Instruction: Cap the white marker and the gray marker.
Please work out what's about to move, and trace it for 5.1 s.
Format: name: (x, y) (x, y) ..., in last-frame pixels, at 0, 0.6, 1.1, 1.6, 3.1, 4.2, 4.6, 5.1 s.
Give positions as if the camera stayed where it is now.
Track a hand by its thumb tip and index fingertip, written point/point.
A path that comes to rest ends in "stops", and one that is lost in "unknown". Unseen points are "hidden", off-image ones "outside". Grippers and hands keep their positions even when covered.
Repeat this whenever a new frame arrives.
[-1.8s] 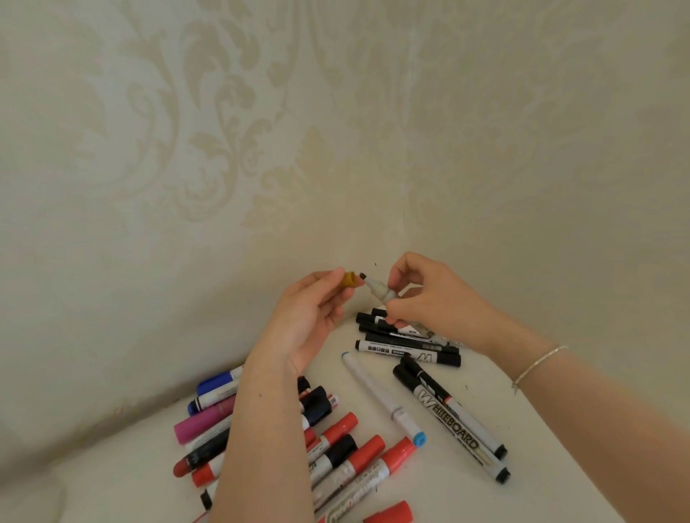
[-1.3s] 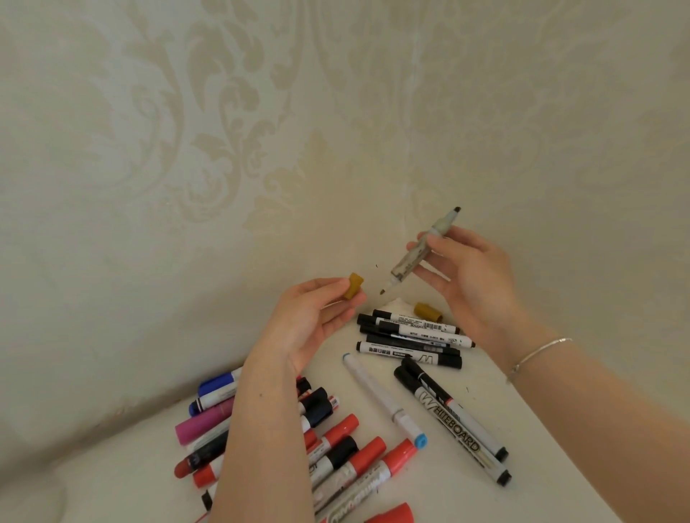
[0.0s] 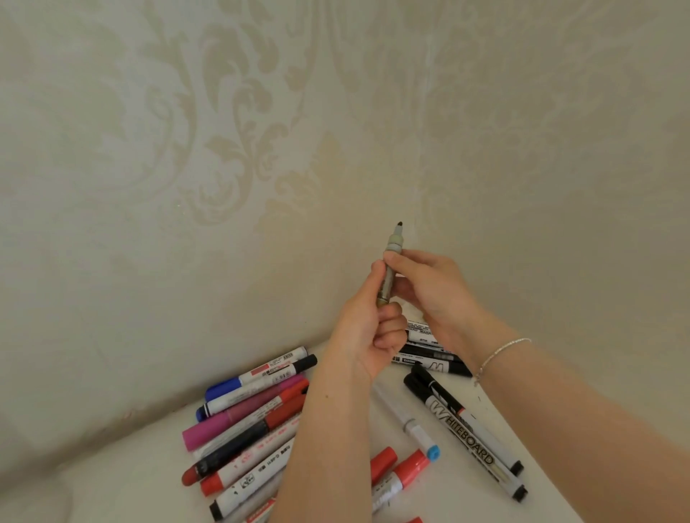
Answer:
gray marker: (389, 274) (373, 278) (372, 295) (359, 290) (363, 291) (362, 285) (354, 282) (363, 273)
mustard yellow cap: hidden hidden (428, 316) (420, 254) (393, 251) (375, 265) (378, 250) (381, 229)
left hand: (384, 259)/(399, 284) (372, 266)/(391, 293) (372, 294)/(377, 282) (369, 276)/(381, 279) (372, 282)/(381, 284) (382, 270)/(388, 292) (364, 270)/(371, 286) (383, 256)/(389, 280)
right hand: (385, 257)/(377, 261) (405, 264)/(392, 280) (438, 317)/(433, 323) (414, 247)/(413, 237) (394, 236)/(398, 229) (373, 237)/(378, 261) (361, 235)/(364, 250) (361, 237)/(376, 247)

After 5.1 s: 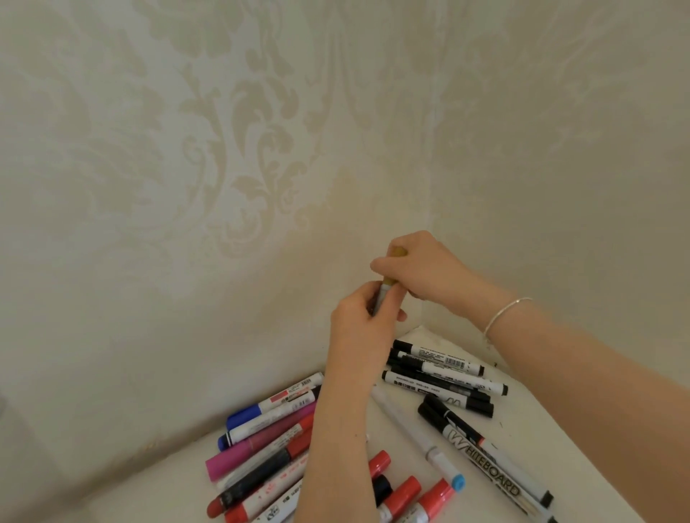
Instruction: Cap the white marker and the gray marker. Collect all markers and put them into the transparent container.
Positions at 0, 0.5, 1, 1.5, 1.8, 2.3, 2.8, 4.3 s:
gray marker: (379, 299) (380, 297) (437, 351) (451, 395) (450, 392) (469, 357) (402, 366) (386, 363)
mustard yellow cap: hidden hidden (445, 400) (471, 454) (465, 448) (470, 414) (412, 423) (367, 410)
mustard yellow cap: (396, 257) (393, 257) (428, 298) (431, 335) (432, 333) (467, 299) (393, 308) (409, 310)
white marker with blue ends: (416, 436) (416, 436) (416, 436) (416, 436) (416, 436) (420, 400) (378, 369) (373, 357)
left hand: (399, 283)/(406, 305) (387, 292)/(400, 307) (353, 295)/(359, 307) (325, 376)/(341, 388) (343, 395)/(363, 400) (410, 394)/(425, 378) (396, 348)/(372, 333) (363, 456)/(334, 438)
right hand: (377, 264)/(391, 274) (369, 274)/(375, 270) (416, 314)/(412, 291) (414, 316)/(423, 352) (421, 319)/(423, 347) (456, 283)/(456, 313) (350, 329)/(358, 337) (370, 321)/(373, 323)

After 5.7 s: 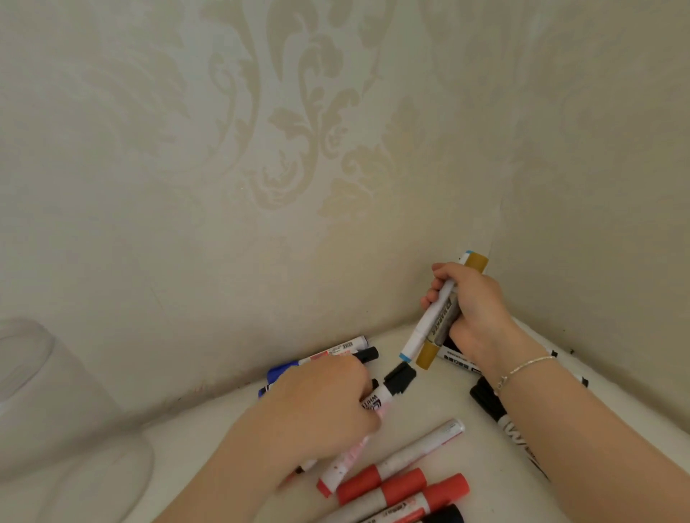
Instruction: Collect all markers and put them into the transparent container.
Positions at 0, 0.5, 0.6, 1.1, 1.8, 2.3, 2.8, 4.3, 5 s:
gray marker: (448, 313) (420, 324) (414, 325) (415, 322) (433, 307) (430, 319) (418, 328) (437, 304) (411, 297)
mustard yellow cap: (427, 356) (420, 381) (422, 383) (414, 377) hidden hidden hidden hidden hidden
mustard yellow cap: (475, 263) (420, 265) (406, 263) (416, 261) (431, 258) (425, 263) (407, 273) (442, 255) (415, 240)
white marker with blue ends: (434, 307) (401, 325) (396, 326) (399, 331) (402, 336) (398, 337) (392, 339) (425, 242) (398, 225)
pair of black-capped markers with black and pink labels: (364, 423) (354, 333) (347, 340) (374, 327) (405, 323) (393, 333) (370, 345) (402, 315) (374, 315)
black marker with red cap: (300, 437) (300, 437) (300, 437) (300, 437) (322, 444) (340, 424) (360, 348) (389, 312) (364, 295)
left hand: (378, 406)/(353, 412) (374, 319)/(393, 318) (378, 318)/(395, 320) (359, 310)/(368, 335) (354, 392)/(343, 389) (376, 368)/(360, 381) (365, 292)/(365, 296) (407, 343)/(408, 337) (391, 318)/(377, 338)
right hand: (433, 273)/(432, 270) (376, 260)/(356, 282) (356, 280)/(360, 301) (368, 283)/(379, 290) (380, 283)/(379, 281) (377, 297)/(382, 294) (362, 316)/(351, 312) (386, 275)/(379, 250) (354, 266)/(349, 259)

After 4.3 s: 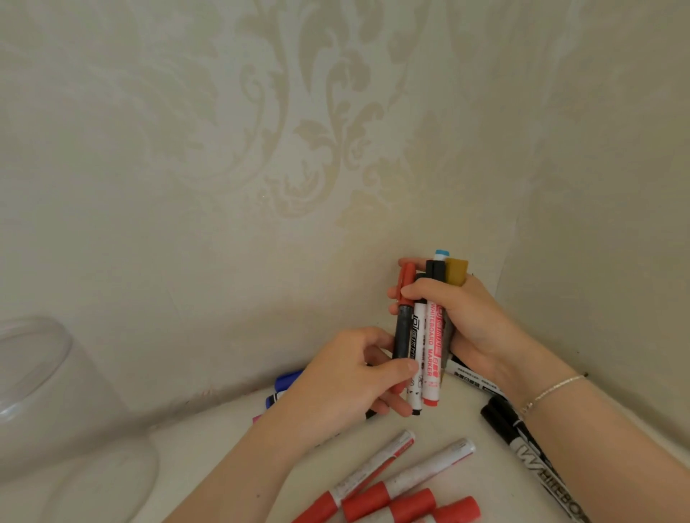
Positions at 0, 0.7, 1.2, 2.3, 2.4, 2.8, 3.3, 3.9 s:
gray marker: (450, 321) (424, 313) (375, 303) (129, 227) (121, 256) (135, 301) (127, 366) hidden
mustard yellow cap: (456, 272) (430, 256) (373, 228) (133, 85) (117, 134) (116, 226) (99, 300) (172, 439)
white marker with blue ends: (441, 259) (415, 241) (351, 207) (91, 24) (73, 76) (68, 215) hidden hidden
pair of black-capped markers with black and pink labels: (426, 338) (402, 328) (352, 320) (69, 227) (71, 266) (109, 352) (106, 413) hidden
black marker with red cap: (402, 328) (378, 311) (301, 319) outside outside outside (25, 474) hidden
transparent container: (65, 426) (65, 426) (65, 426) (166, 397) (172, 404) (142, 415) (151, 425) (157, 417)
left hand: (418, 359)/(419, 354) (405, 335)/(387, 352) outside (179, 436)/(11, 285) (164, 454)/(18, 284) (155, 419)/outside (176, 437)/(28, 304) (185, 488)/(73, 311)
right hand: (399, 289)/(393, 263) (368, 279)/(363, 271) (295, 265)/(294, 249) outside outside (30, 337)/(53, 308) (59, 392)/(35, 334) (129, 416)/(102, 444)

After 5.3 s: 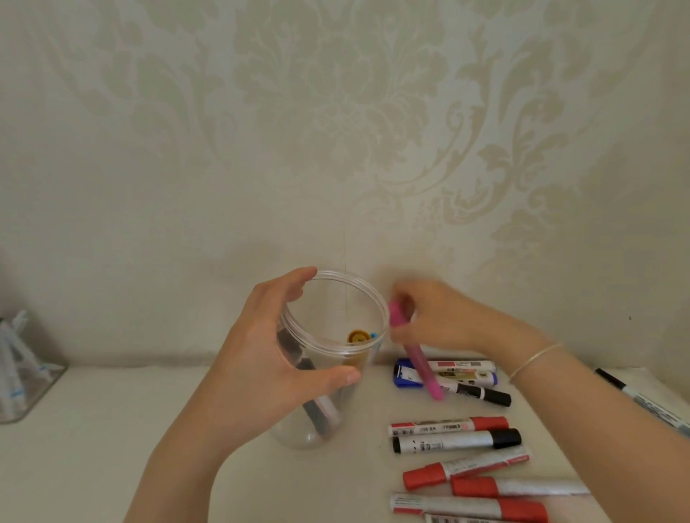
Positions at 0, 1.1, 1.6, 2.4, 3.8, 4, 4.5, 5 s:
mustard yellow cap: (358, 342) (358, 354) (362, 358) (356, 349) (369, 363) (380, 365) (373, 359) (367, 353)
white marker with blue ends: (373, 336) (370, 347) (375, 351) (368, 342) hidden hidden hidden (381, 328)
transparent container: (326, 356) (326, 349) (333, 343) (328, 339) (350, 335) (356, 336) (357, 336) (345, 324)
magenta marker: (416, 354) (337, 347) (342, 348) (337, 340) (350, 353) (361, 356) (338, 364) (320, 353)
bunch of black- and red-capped white markers: (454, 426) (454, 426) (450, 427) (443, 315) (384, 316) (393, 338) (384, 353) (358, 337)
left hand: (358, 392)/(326, 271) (358, 402)/(321, 265) (357, 397)/(330, 268) (352, 393)/(321, 263) (366, 397)/(344, 281) (378, 400)/(358, 279) (377, 401)/(362, 280) (363, 387)/(339, 276)
right hand: (390, 335)/(392, 320) (392, 250)/(401, 271) (439, 450)/(430, 398) (426, 334)/(420, 332) (340, 344)/(342, 337) (342, 343)/(361, 349) (332, 350)/(346, 359) (333, 335)/(332, 342)

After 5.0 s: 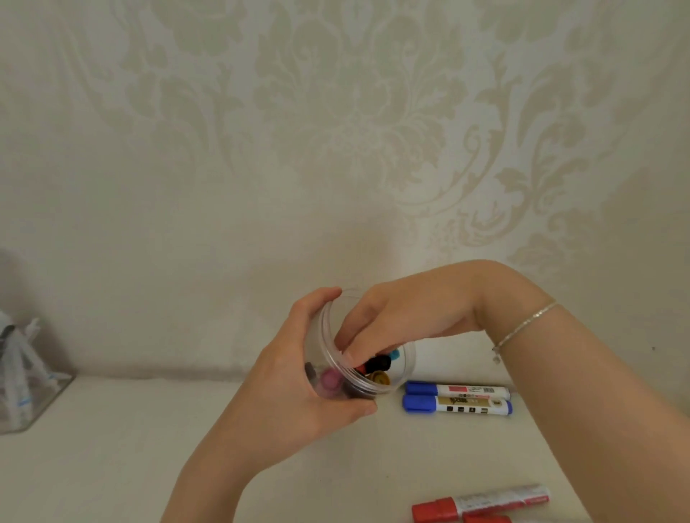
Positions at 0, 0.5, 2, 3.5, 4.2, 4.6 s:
mustard yellow cap: (378, 380) (381, 391) (402, 389) (545, 480) outside outside
white marker with blue ends: (394, 354) hidden (416, 376) (564, 464) outside outside
transparent container: (357, 348) (361, 356) (377, 359) (472, 443) outside outside
magenta marker: (331, 381) (333, 388) (373, 385) (488, 469) outside outside
bunch of black- and red-capped white markers: (371, 364) (372, 379) (381, 367) outside hidden hidden
left hand: (374, 415)/(352, 299) (368, 431)/(352, 294) (384, 430)/(368, 299) outside/(449, 314) outside/(458, 381) outside/(501, 465)
right hand: (344, 359)/(342, 365) (332, 386)/(311, 380) (361, 336)/(336, 330) (653, 354)/(607, 350) outside unknown

